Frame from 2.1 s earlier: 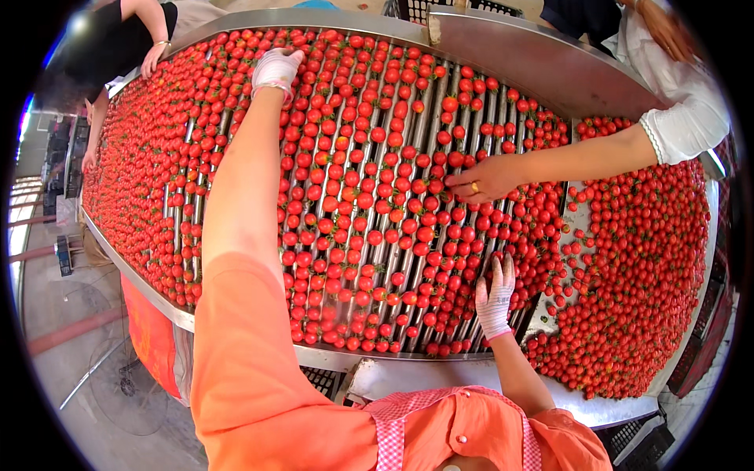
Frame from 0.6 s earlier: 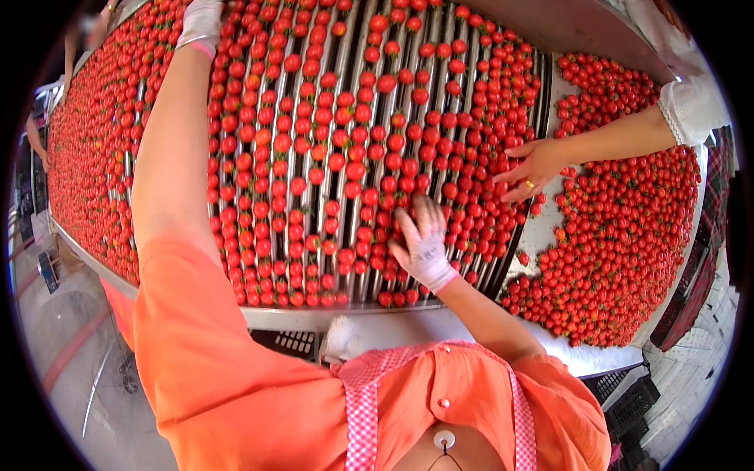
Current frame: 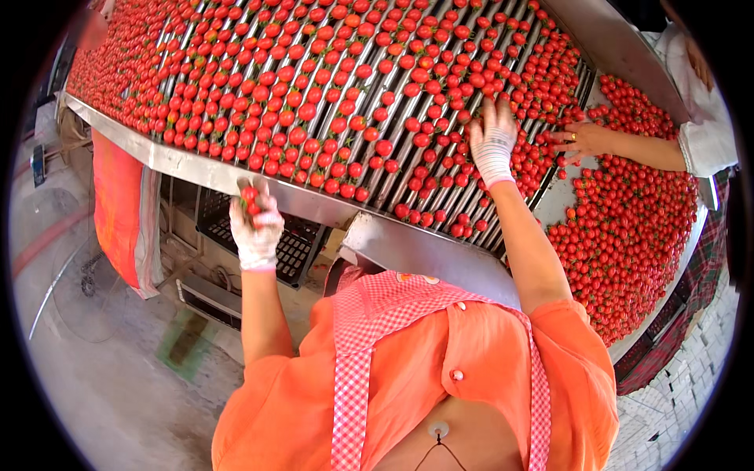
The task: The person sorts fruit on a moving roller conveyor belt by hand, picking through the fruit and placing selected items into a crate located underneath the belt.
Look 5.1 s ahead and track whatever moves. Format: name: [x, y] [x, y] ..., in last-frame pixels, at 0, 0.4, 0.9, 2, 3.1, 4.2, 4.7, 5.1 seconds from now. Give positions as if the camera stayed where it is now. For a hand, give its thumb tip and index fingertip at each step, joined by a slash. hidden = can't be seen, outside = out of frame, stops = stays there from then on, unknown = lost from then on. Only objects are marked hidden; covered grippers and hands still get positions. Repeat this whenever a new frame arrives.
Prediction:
handful of red cherry tomatoes: [251, 203] [272, 235] hidden hidden hidden hidden hidden hidden
left hand: [235, 196]/[242, 176] [259, 226]/[265, 222] [309, 172]/[294, 163] [261, 220]/[266, 215] [457, 217]/[476, 189] [486, 212]/[505, 191] [479, 147]/[477, 114] [487, 217]/[501, 197]
right hand: [472, 124]/[486, 101] [451, 219]/[450, 195] [490, 231]/[495, 214] [474, 230]/[472, 210] [504, 209]/[513, 193] [510, 144]/[526, 128] [532, 136]/[540, 121] [529, 200]/[538, 181]

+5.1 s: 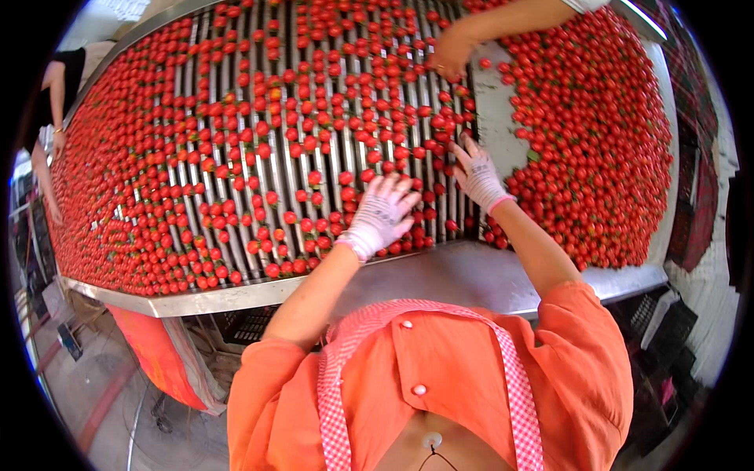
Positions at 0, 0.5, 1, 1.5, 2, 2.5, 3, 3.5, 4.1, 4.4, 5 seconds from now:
left hand: [411, 222]/[415, 191] [423, 213]/[426, 181] [329, 245]/[321, 226] [354, 261]/[343, 238] [358, 265]/[355, 253] [351, 268]/[351, 256] [364, 267]/[363, 255] [372, 253]/[368, 241] [372, 234]/[363, 220] stops
right hand: [458, 170]/[454, 144] [475, 233]/[478, 206] [508, 220]/[539, 190] [457, 199]/[465, 170] [509, 179]/[539, 168] [433, 176]/[427, 156] [432, 165]/[421, 157] [460, 133]/[466, 106] [467, 206]/[475, 164] [464, 208]/[468, 167] [461, 217]/[454, 191]

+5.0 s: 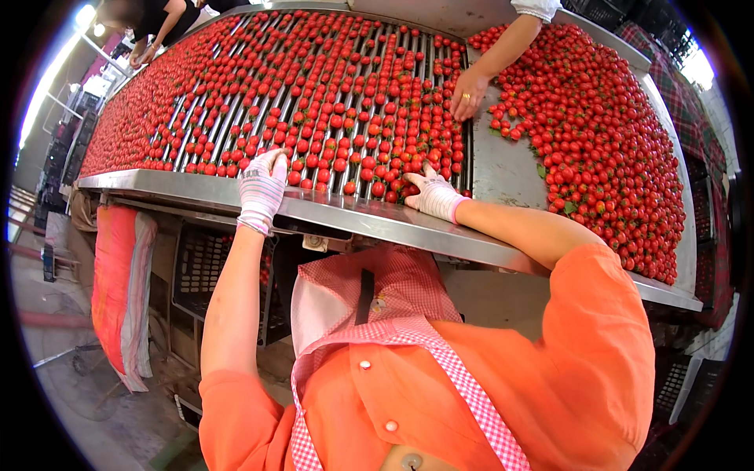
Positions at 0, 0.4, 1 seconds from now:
left hand: [283, 156]/[285, 152] [297, 164]/[299, 159] [308, 167]/[310, 160]
right hand: [410, 200]/[408, 175] [409, 168]/[396, 151] [329, 123]/[327, 102]

